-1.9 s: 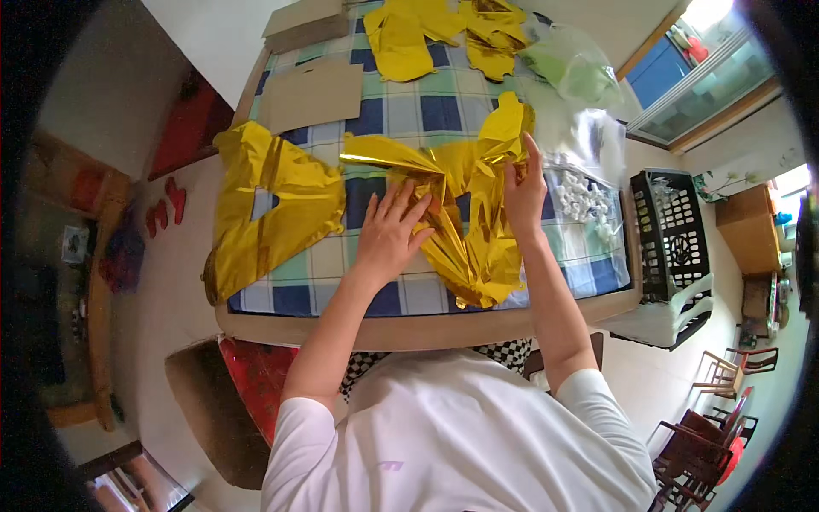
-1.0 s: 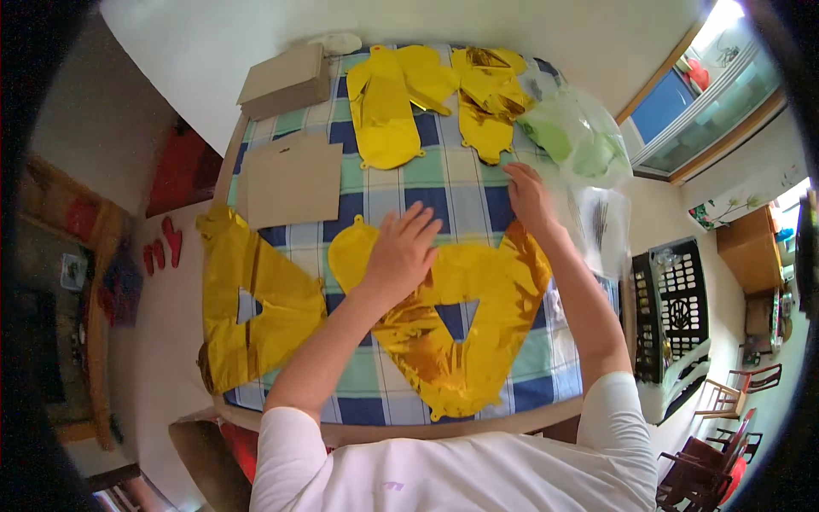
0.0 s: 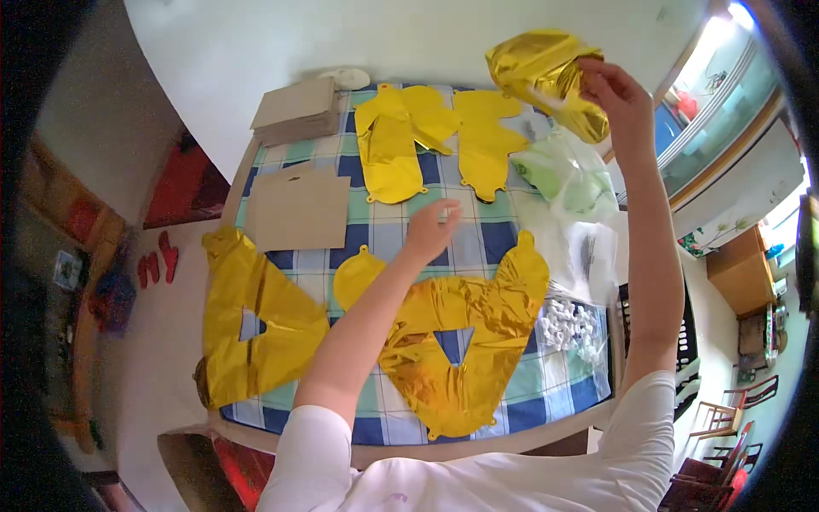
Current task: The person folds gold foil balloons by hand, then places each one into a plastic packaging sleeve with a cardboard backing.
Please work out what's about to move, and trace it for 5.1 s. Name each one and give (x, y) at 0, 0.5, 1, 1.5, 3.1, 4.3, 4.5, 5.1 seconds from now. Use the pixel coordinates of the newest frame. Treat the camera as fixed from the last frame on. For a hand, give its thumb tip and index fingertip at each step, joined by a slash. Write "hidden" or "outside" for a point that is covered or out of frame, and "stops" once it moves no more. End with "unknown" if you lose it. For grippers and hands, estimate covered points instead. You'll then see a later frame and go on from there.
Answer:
gold foil letter F balloon: (548, 77) (569, 283) (486, 346) (476, 321) (445, 319) stops
left hand: (462, 218)/(457, 203) (456, 200)/(489, 208) (460, 219)/(471, 208) (435, 406)/(453, 401) (410, 423)/(424, 410) (438, 413)/(445, 390) (405, 360)/(407, 335) (388, 210)/(393, 198)
right hand: (594, 71)/(584, 62) (652, 268)/(653, 260) (504, 371)/(505, 324) (500, 237)/(485, 209) (451, 372)/(451, 350) (497, 343)/(493, 321) (496, 312)/(494, 287) (412, 204)/(400, 187)

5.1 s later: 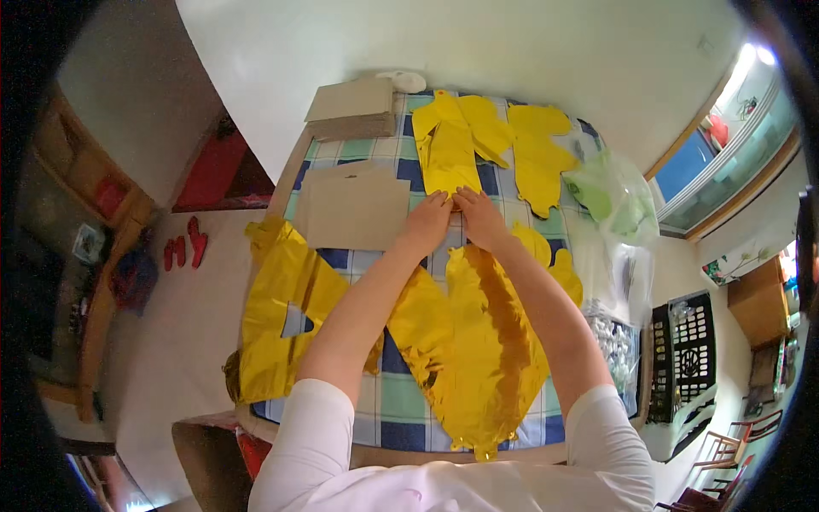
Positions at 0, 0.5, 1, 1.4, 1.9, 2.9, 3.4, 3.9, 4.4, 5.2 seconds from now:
gold foil letter T balloon: (452, 143) (450, 147) (448, 143) (459, 141) (590, 80) (567, 242) (549, 241) (498, 335) (504, 332) (509, 337)
left hand: (442, 217)/(447, 205) (444, 190)/(440, 188) (450, 204)/(444, 200) (450, 199)/(449, 187) (434, 181)/(431, 166) (584, 182)/(574, 166) (617, 183)/(587, 160) (484, 408)/(506, 405) (462, 400)/(485, 399) (470, 383)/(486, 367)
right hand: (465, 213)/(454, 195) (461, 198)/(456, 192) (467, 178)/(470, 179) (473, 175)/(475, 173) (672, 63)/(673, 43) (570, 291)/(575, 252) (550, 302)/(549, 288) (540, 247)/(535, 225) (540, 339)/(540, 315) (537, 339)/(537, 316)

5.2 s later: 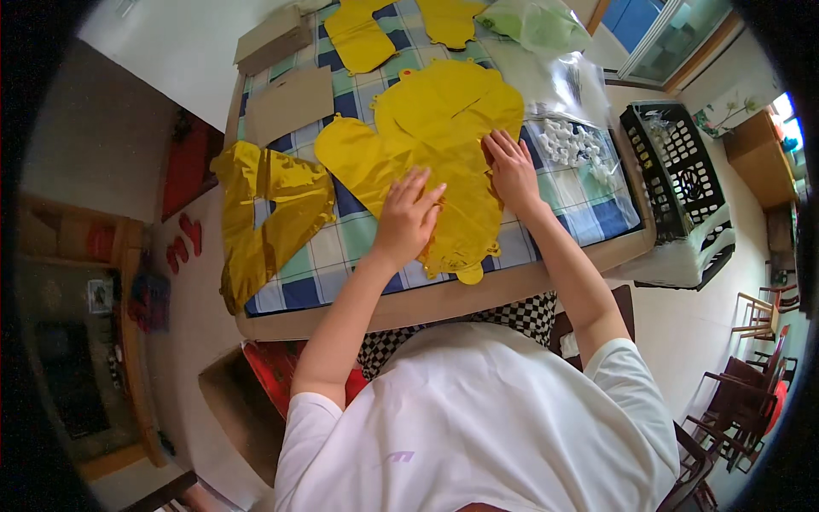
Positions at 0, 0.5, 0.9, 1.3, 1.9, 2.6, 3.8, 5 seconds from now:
gold foil letter T balloon: (454, 160) (454, 160) (454, 160) (454, 146) (450, 148) (449, 147) (445, 143) (437, 143)
left hand: (434, 211)/(443, 189) (451, 178)/(441, 148) (462, 190)/(452, 157) (468, 198)/(461, 165) (469, 196)/(451, 161) (452, 176)/(438, 143) (458, 192)/(454, 166) (470, 191)/(466, 164)
right hand: (498, 161)/(487, 137) (499, 163)/(489, 139) (496, 163)/(491, 142) (501, 154)/(498, 133) (500, 149)/(491, 127) (481, 172)/(466, 151) (489, 88)/(501, 83) (456, 109)/(446, 95)

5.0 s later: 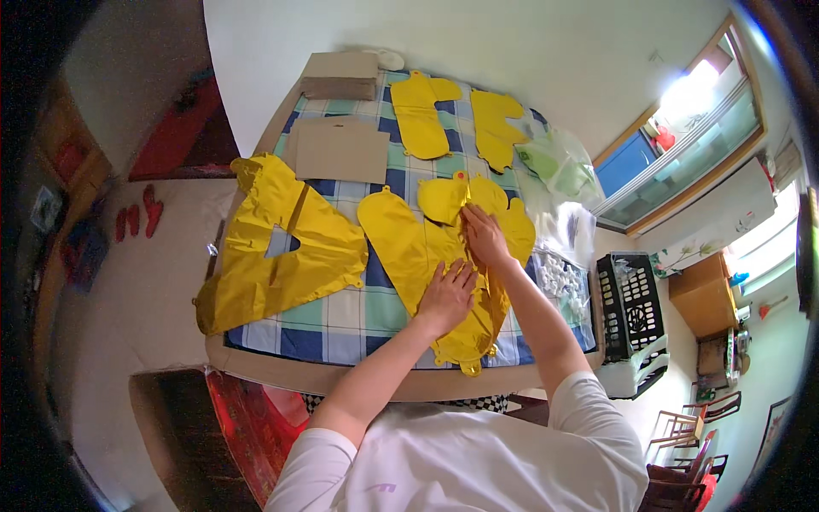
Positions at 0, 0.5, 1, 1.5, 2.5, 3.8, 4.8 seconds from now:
gold foil letter A balloon: (402, 246) (402, 246) (402, 246) (402, 246) (423, 264) stops
right hand: (475, 223)/(471, 208) (457, 204)/(455, 191) (492, 194)/(491, 190) (459, 217)/(457, 199) (501, 254)/(498, 245) (472, 258)/(470, 241) (503, 350)/(485, 342)

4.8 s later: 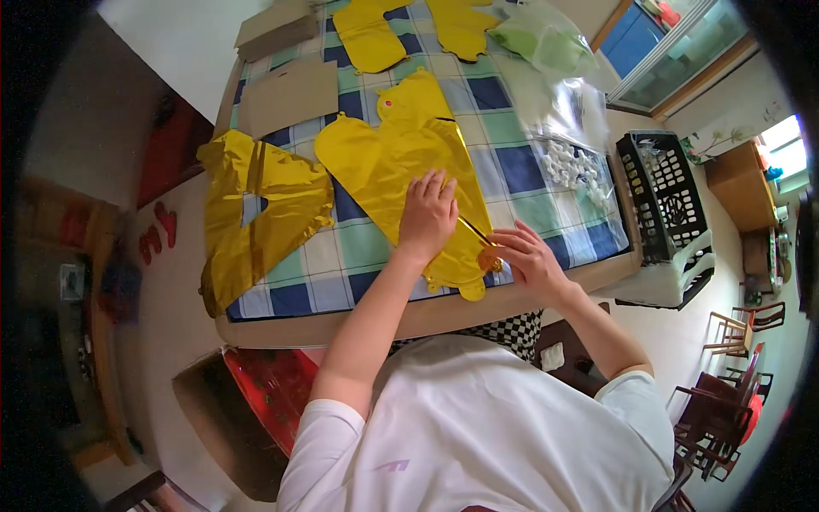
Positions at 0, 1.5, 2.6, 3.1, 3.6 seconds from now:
gold foil letter A balloon: (386, 186) (377, 185) (366, 169) stops
gold foil letter T balloon: (438, 160) (430, 162) (431, 179) stops
left hand: (452, 200)/(452, 180) (449, 203)/(446, 181) (415, 127)/(401, 111) (399, 128)/(392, 117) (407, 130)/(396, 116)
right hand: (514, 261)/(489, 254) (439, 147)/(436, 126) (433, 149)/(427, 131) stops

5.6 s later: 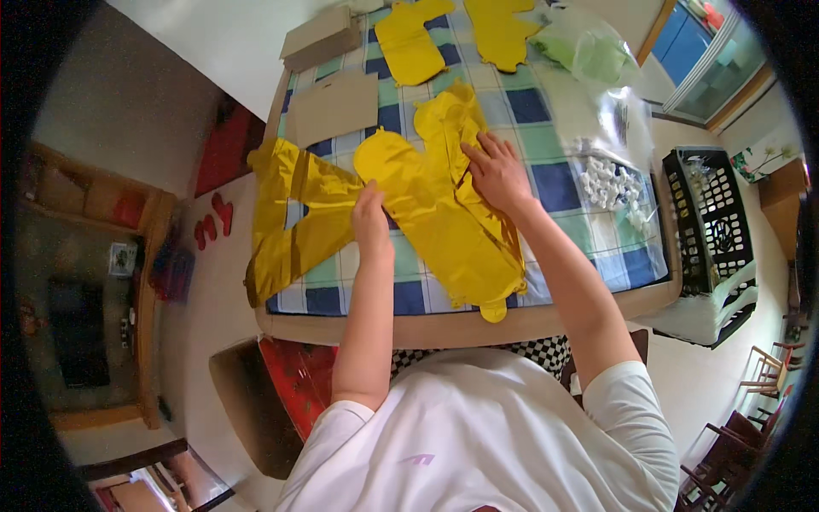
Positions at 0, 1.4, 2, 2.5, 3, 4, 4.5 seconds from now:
gold foil letter A balloon: (416, 205) (477, 197) (474, 200) (474, 206) (472, 212) (476, 218) (476, 217)
gold foil letter T balloon: (466, 192) (467, 157) (466, 158) (464, 164) (457, 164) stops
right hand: (476, 164)/(470, 145) (498, 150)/(494, 129) (477, 165)/(475, 144) (470, 174)/(472, 148) stops

